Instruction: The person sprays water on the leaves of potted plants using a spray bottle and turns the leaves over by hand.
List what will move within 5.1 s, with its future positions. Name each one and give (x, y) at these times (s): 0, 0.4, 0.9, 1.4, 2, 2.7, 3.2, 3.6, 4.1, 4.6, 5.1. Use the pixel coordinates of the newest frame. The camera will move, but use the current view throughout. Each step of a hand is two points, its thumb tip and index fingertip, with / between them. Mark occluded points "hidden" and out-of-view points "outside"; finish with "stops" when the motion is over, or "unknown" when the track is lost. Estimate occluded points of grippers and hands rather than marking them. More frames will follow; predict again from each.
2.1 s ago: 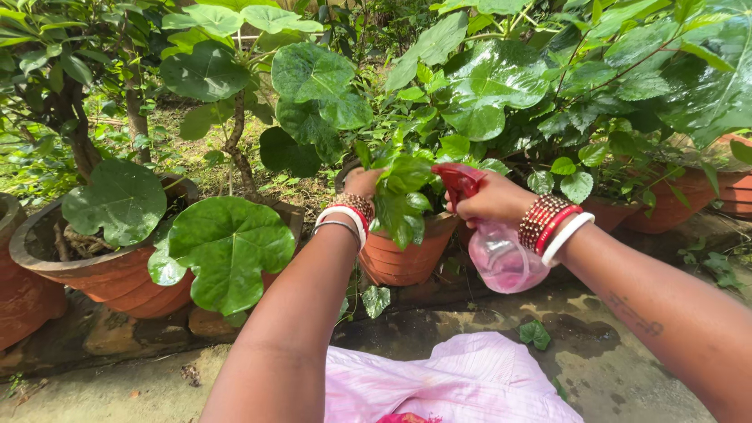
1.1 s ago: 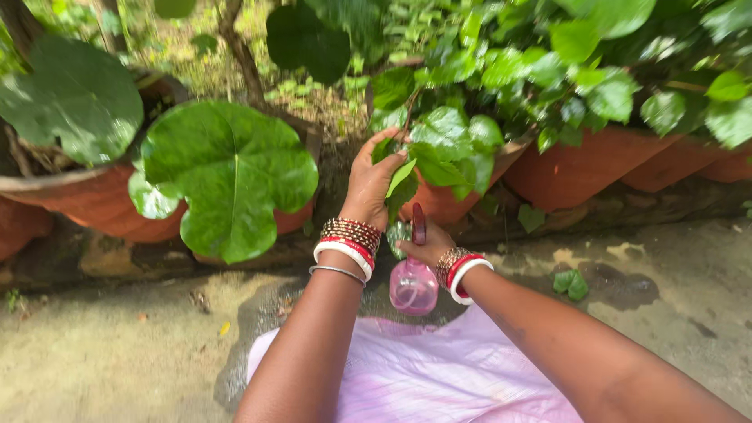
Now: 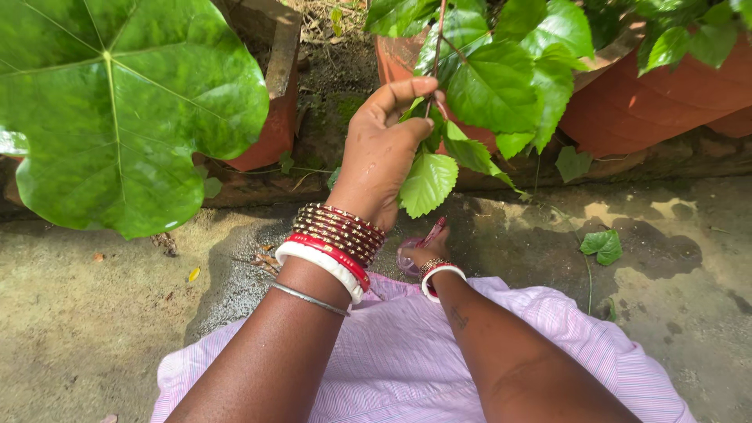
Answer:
pink spray bottle: (418, 251) (477, 274) stops
leafy hibiscus branch: (476, 100) (473, 77) (478, 49) (489, 45) outside outside outside outside outside outside outside
left hand: (427, 127)/(433, 87) (407, 70)/(411, 31) (440, 53)/(456, 25) (435, 0)/outside outside outside outside outside outside outside outside
right hand: (401, 253)/(451, 225) (449, 129)/(441, 129) outside (548, 33)/(524, 14) outside outside outside outside outside outside outside

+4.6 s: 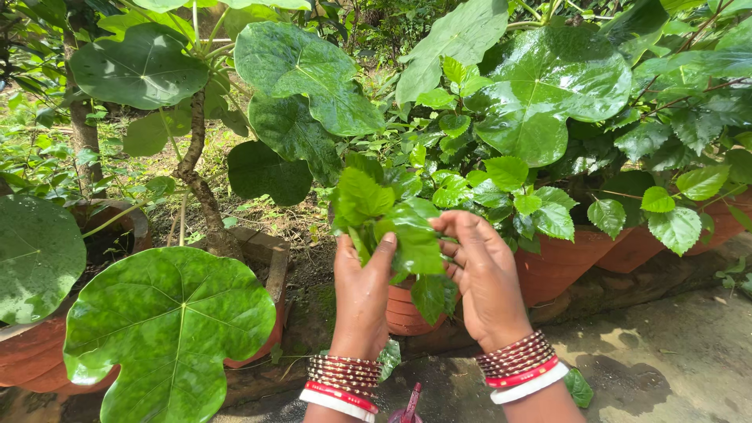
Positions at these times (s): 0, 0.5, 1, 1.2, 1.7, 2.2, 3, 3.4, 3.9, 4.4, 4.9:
leafy hibiscus branch: (397, 229) (409, 234) (421, 238) (413, 228) (408, 229) (421, 244) (409, 246) (422, 254) (418, 258) (420, 259) (426, 256)
left hand: (391, 234)/(379, 213) (409, 249)/(402, 221) (411, 244)/(409, 226) (384, 236)/(401, 231) (404, 246)/(400, 222) (364, 243)/(338, 227) (389, 235)/(394, 222) (424, 254)/(423, 246) (388, 230)/(407, 238) (426, 258)/(417, 240) (428, 278)/(401, 233)
right hand: (462, 224)/(444, 219) (468, 224)/(444, 226) (439, 237)/(434, 225) (478, 218)/(459, 217) (429, 247)/(416, 235) (457, 252)/(448, 216) (446, 234)/(436, 225) (448, 231)/(432, 228) (444, 241)/(431, 238) (425, 254)/(426, 236) (457, 228)/(446, 225)

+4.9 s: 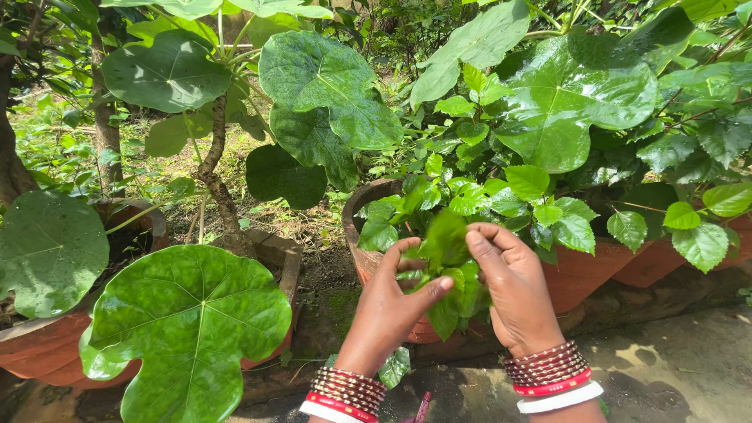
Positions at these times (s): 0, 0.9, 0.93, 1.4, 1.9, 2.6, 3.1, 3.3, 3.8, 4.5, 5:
leafy hibiscus branch: (442, 264) (430, 264) (430, 264) (426, 249) (432, 245) (437, 237) (436, 240) (434, 257) (423, 256) (412, 260) (412, 264)
left hand: (443, 287)/(416, 241) (429, 274)/(418, 233) (430, 273)/(418, 232) (426, 257)/(415, 239) (423, 263)/(415, 234) (418, 255)/(410, 226) (414, 257)/(407, 235) (385, 247)/(395, 234) (403, 255)/(395, 226) (414, 261)/(409, 248) (414, 267)/(407, 253)
right hand: (474, 238)/(463, 234) (449, 254)/(442, 251) (453, 250)/(443, 251) (467, 243)/(446, 246) (450, 268)/(443, 241) (444, 265)/(434, 239) (474, 242)/(450, 243) (467, 250)/(460, 236) (480, 244)/(469, 242) (453, 260)/(433, 252) (447, 262)/(433, 249)

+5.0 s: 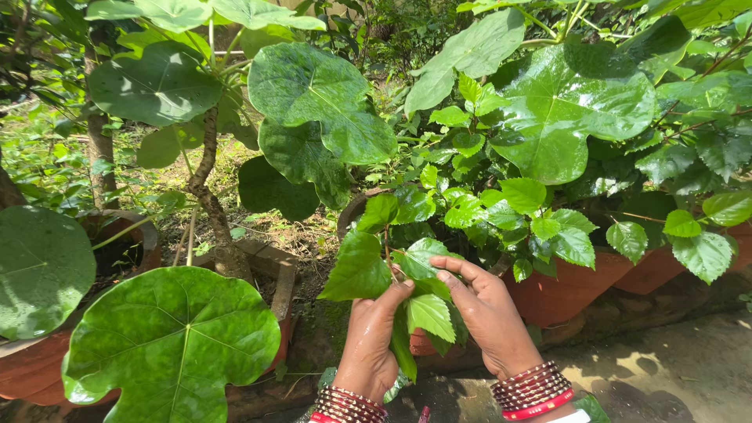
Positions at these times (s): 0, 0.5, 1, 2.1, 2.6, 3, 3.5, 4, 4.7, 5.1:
leafy hibiscus branch: (405, 280) (410, 285) (421, 285) (416, 290) (421, 295) (413, 294) (412, 296) (407, 299) (377, 260) (390, 281)
left hand: (407, 283)/(400, 268) (410, 290)/(403, 272) (429, 303)/(422, 282) (410, 275)/(409, 265) (422, 280)/(415, 273) (393, 272)/(352, 244) (393, 270)/(381, 254) (385, 280)/(391, 270) (357, 273)/(385, 270) (391, 286)/(390, 264)
right hand: (442, 277)/(427, 264) (475, 261)/(463, 252) (457, 261)/(442, 259) (426, 281)/(424, 270) (432, 277)/(429, 264) (432, 270)/(423, 278) (416, 295)/(425, 275) (450, 276)/(445, 267) (432, 278)/(421, 270) (416, 291)/(414, 280)

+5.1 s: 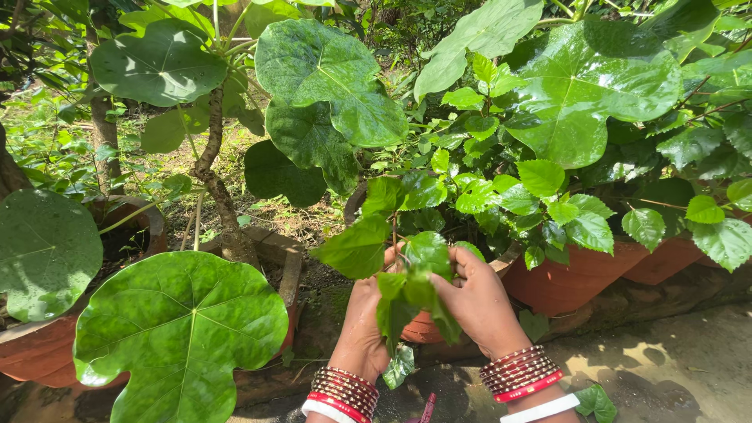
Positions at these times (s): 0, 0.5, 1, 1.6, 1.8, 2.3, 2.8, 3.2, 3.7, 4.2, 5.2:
leafy hibiscus branch: (402, 264) (406, 274) (430, 245) (445, 254) (445, 253) (432, 248) (417, 249) (423, 254) (428, 256) (431, 261) (424, 272)
left hand: (403, 270)/(401, 247) (408, 274)/(413, 269) (356, 240)/(378, 246) (421, 271)/(416, 238) (419, 263)/(416, 234) (414, 263)/(415, 240) (435, 265)/(423, 248) (433, 272)/(434, 255) (447, 278)/(442, 256) (410, 255)/(413, 237) (423, 263)/(406, 231)
right hand: (427, 275)/(426, 264) (440, 254)/(434, 261) (451, 250)/(446, 237) (445, 276)/(447, 235) (450, 267)/(440, 240) (479, 249)/(466, 235) (461, 266)/(451, 253) (447, 266)/(447, 248) (455, 253)/(454, 253) (474, 238)/(466, 223) (435, 274)/(433, 257)

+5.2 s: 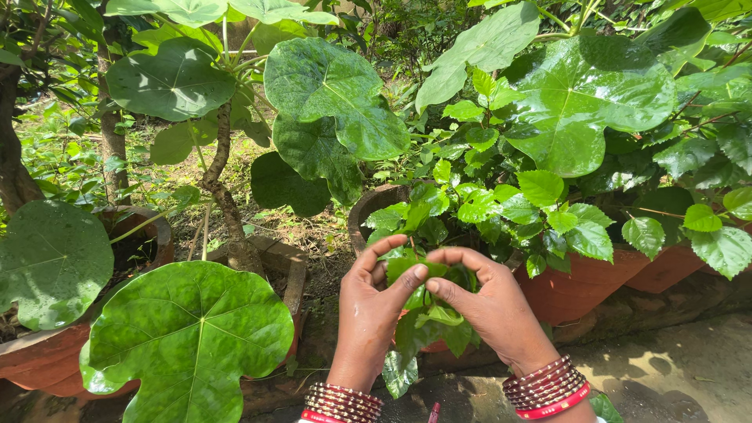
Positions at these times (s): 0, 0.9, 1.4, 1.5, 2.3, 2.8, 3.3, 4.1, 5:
leafy hibiscus branch: (423, 282) (433, 281) (426, 279) (427, 276) (428, 265) (420, 276) (423, 275) (431, 275) (425, 278)
left hand: (421, 273)/(405, 242) (439, 281)/(432, 270) (419, 265)/(422, 256) (427, 274)/(419, 252) (434, 283)/(419, 258) (421, 282)/(421, 267) (410, 270)/(416, 262) (433, 291)/(426, 239) (408, 263)/(402, 256)
right hand: (434, 284)/(432, 267) (453, 265)/(446, 257) (444, 274)/(437, 259) (445, 268)/(439, 262) (462, 253)/(445, 251) (444, 274)/(437, 267) (448, 276)/(450, 258) (455, 282)/(444, 249) (492, 239)/(468, 244)

